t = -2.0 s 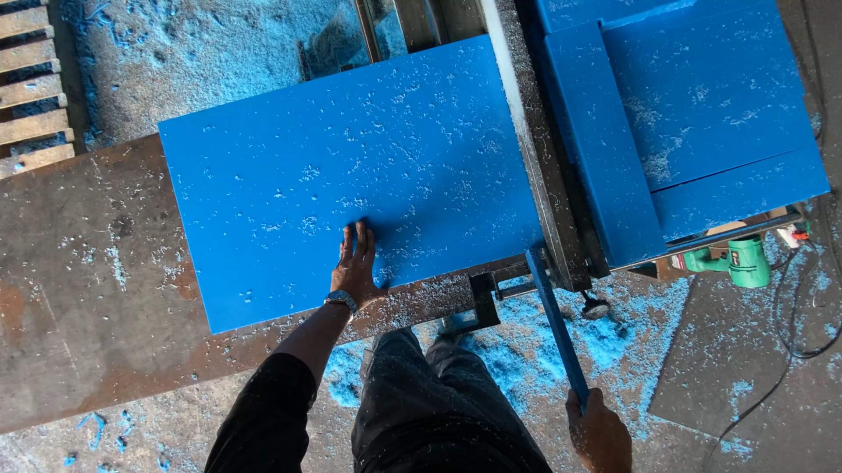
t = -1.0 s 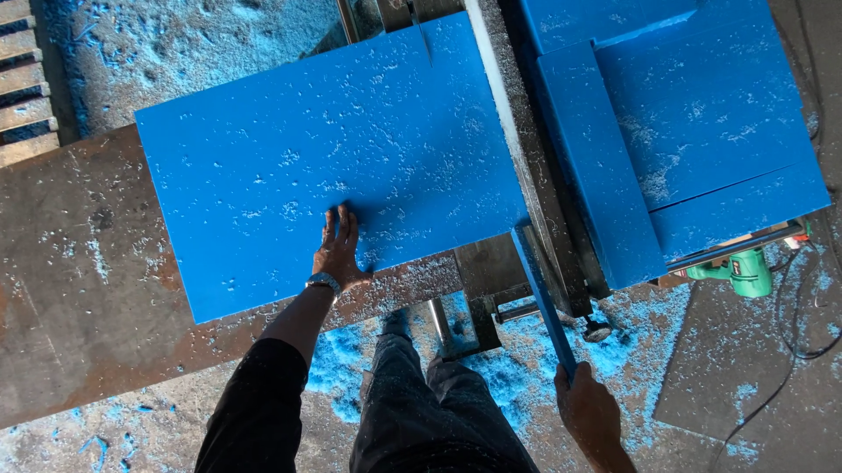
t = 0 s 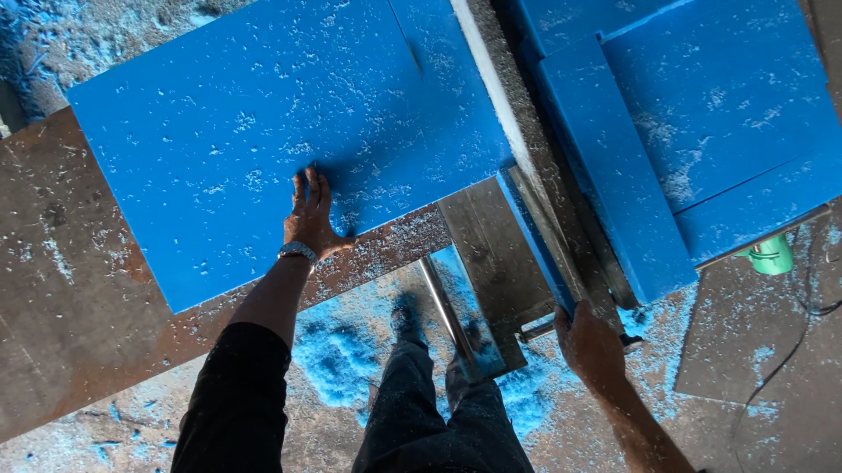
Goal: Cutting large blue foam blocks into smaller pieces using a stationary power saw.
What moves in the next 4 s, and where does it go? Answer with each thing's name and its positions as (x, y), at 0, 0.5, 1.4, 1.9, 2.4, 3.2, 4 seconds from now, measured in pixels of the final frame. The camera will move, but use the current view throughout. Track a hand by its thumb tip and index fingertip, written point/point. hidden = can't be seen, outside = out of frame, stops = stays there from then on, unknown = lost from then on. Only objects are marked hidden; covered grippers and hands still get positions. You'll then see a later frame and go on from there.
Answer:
large blue foam slab: (296, 125) (291, 112) (255, 92) (224, 81) (183, 30) (203, 25) (206, 39)
thin blue push stick: (537, 247) (527, 220) (514, 173) (486, 88) (299, 42) outside (279, 12)
blue foam strip: hidden hidden (411, 11) outside outside outside outside
rusty metal sliding saw table: (79, 263) (73, 257) (76, 238) (74, 224) (34, 176) (33, 138) (33, 138)
left hand: (354, 243)/(321, 176) (352, 227)/(316, 160) (340, 196)/(301, 134) (312, 184)/(273, 128) (313, 53)/(282, 21) (322, 84)/(289, 11) (329, 74)/(307, 31)
right hand: (557, 314)/(575, 322) (553, 289)/(573, 300) (545, 247)/(564, 257) (521, 183)/(549, 188) (332, 145)/(355, 132) outside outside

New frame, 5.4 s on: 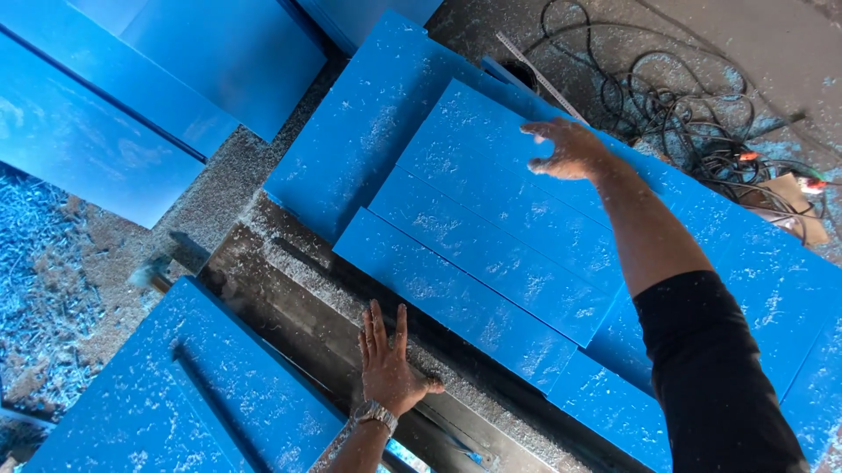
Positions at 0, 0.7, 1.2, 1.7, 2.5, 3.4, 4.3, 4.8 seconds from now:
large blue foam slab: (191, 414) (191, 414) (191, 414) (228, 447) (249, 472) outside outside outside
blue foam strip: (553, 160) (505, 207) hidden hidden hidden hidden hidden hidden
left hand: (446, 388)/(399, 305) (417, 369)/(374, 332) outside (177, 405)/(132, 378) (172, 461)/(123, 436) outside outside outside
right hand: (535, 164)/(525, 128) (424, 281)/(435, 244) outside outside outside outside (418, 419)/(431, 404) outside/(501, 436)

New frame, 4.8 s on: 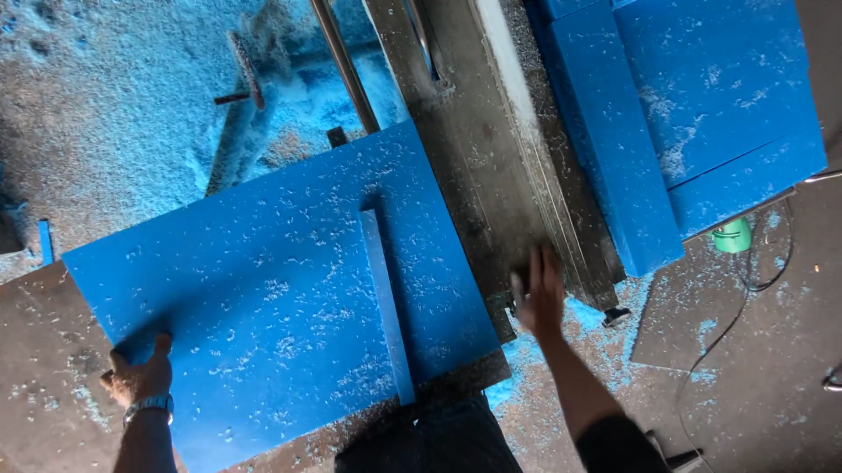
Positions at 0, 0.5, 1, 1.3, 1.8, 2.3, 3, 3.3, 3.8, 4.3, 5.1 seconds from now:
large blue foam slab: (287, 309) (311, 291) (366, 264) (371, 262) (371, 256) (381, 253) (367, 252) (365, 258) (372, 260) (376, 258) (380, 253)
thin blue push stick: (387, 306) (387, 306) (387, 306) (387, 306) (387, 306) (387, 306) (509, 366) (615, 463) (633, 472) (631, 468) (619, 445)
rusty metal sliding saw table: (92, 401) (92, 401) (92, 401) (92, 401) (92, 401) (92, 401) (92, 401) (92, 401) (116, 401) stops
left hand: (166, 336)/(118, 350) (192, 320)/(144, 329) (246, 296)/(199, 298) (251, 295)/(202, 296) (252, 291)/(203, 294) (289, 300)/(231, 285) (395, 365)/(374, 319) (403, 361)/(372, 320) stops
right hand: (511, 273)/(534, 244) (481, 340)/(488, 372) (528, 314)/(526, 334) (517, 309)/(528, 329) (526, 300)/(531, 319) (535, 314)/(540, 323) (521, 380)/(522, 379) (595, 465)/(600, 463) (610, 466)/(620, 470) (606, 464)/(618, 469) (602, 449)/(611, 451)

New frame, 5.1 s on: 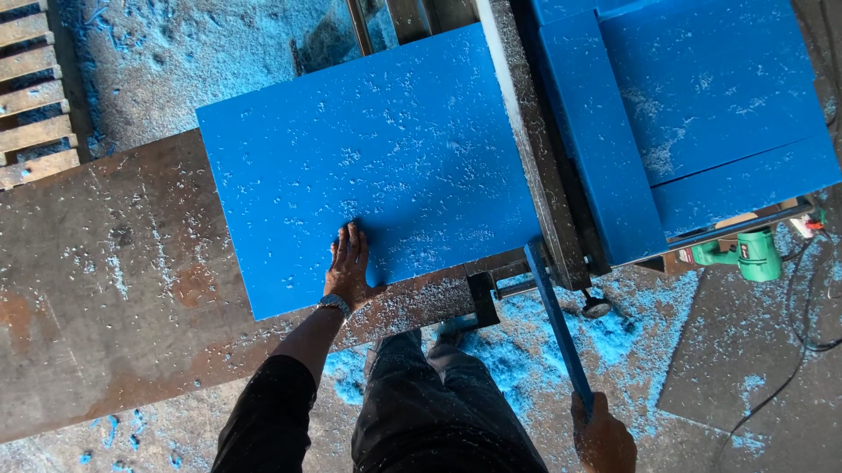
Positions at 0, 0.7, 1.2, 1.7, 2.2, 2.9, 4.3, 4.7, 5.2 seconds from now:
large blue foam slab: (368, 171) (366, 157) (354, 140) (339, 122) (335, 106) (298, 93) (289, 22) (294, 19) (296, 48)
thin blue push stick: (559, 328) (559, 314) (558, 286) (545, 251) (534, 222) (508, 187) (316, 15) (320, 4) (325, 39)
blue foam strip: hidden hidden hidden hidden hidden (436, 48) outside outside outside
rusty metal sliding saw table: (134, 276) (134, 267) (127, 252) (120, 240) (111, 220) (109, 196) (95, 43) stops
left hand: (385, 285)/(362, 232) (384, 278)/(359, 222) (377, 255)/(350, 200) (370, 239)/(340, 182) (364, 221)/(333, 165) (353, 197)/(319, 141) (360, 76)/(337, 19) (370, 69)/(347, 15) (370, 86)/(342, 34)
right hand: (575, 401)/(588, 410) (575, 389)/(589, 400) (571, 358)/(587, 366) (567, 328)/(583, 337) (559, 304)/(574, 313) (534, 272)/(550, 281) outside outside outside

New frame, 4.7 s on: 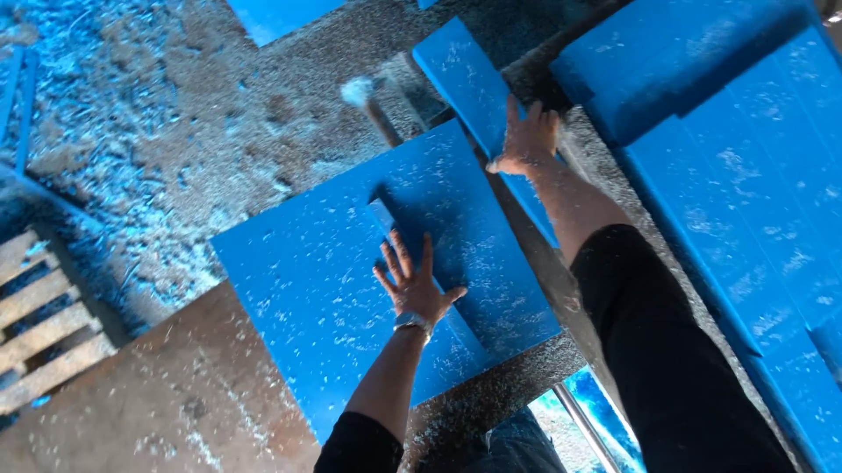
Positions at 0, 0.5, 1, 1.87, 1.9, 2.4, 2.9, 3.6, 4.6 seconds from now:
large blue foam slab: (388, 282) (380, 285) (341, 268) (341, 268) (341, 268) (341, 268) (341, 268) (341, 268) (347, 301)
thin blue push stick: (428, 282) (421, 287) (384, 272) stops
blue foam strip: (493, 125) (573, 181) outside outside outside (827, 84) (837, 70) outside hidden
rusty metal sliding saw table: (210, 434) (210, 434) (210, 434) (210, 434) (210, 434) (210, 434) (210, 434) (210, 434) outside
left hand: (464, 289)/(426, 235) (455, 287)/(412, 238) (601, 275)/(567, 219) (585, 285)/(553, 217) (584, 286)/(552, 218) (580, 276)/(549, 209) (584, 271)/(549, 206) (522, 255)/(518, 256) (330, 215)/(301, 183)
right hand: (491, 166)/(514, 96) (568, 217)/(586, 134) (798, 286)/outside (826, 120)/(836, 72) (820, 120)/(832, 70) (794, 112)/(806, 66) (808, 104)/(824, 52) (597, 370)/(588, 365) (424, 395)/(423, 402)

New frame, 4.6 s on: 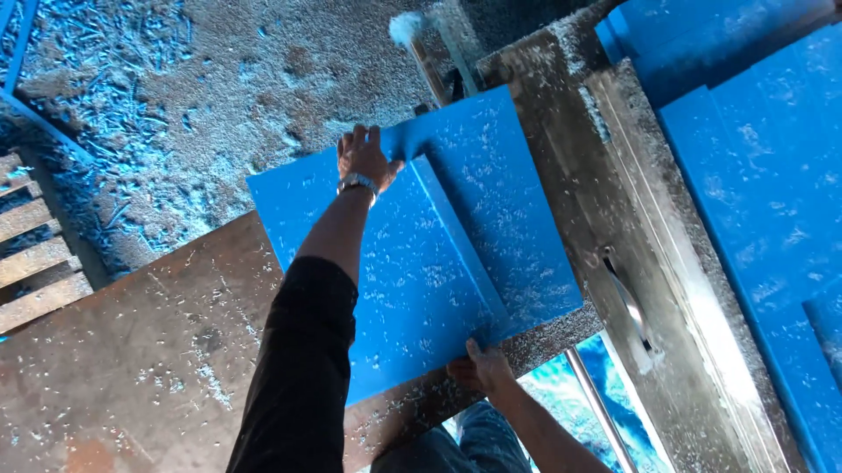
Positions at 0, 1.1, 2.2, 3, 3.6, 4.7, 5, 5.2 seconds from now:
large blue foam slab: (414, 243) (448, 356) (485, 378) (486, 355) (485, 343) (552, 357) (587, 372) (600, 378)
thin blue push stick: (459, 243) (459, 243) (459, 243) (459, 243) (459, 243) (459, 243) (459, 243) (612, 342)
rusty metal sliding saw table: (217, 374) outside outside outside stops
left hand: (396, 162)/(372, 128) (438, 308)/(418, 279) (395, 408)/(362, 406) (420, 404)/(373, 415) (401, 393)/(376, 393) (465, 390)/(419, 387) (524, 425)/(485, 391) outside/(558, 420)
right hand: (472, 340)/(467, 349) (485, 441)/(494, 449) (586, 439)/(587, 447) (603, 250)/(617, 250) (649, 442)/(646, 450) (669, 395)/(665, 411) (651, 409)/(672, 402) (622, 409)/(647, 394)

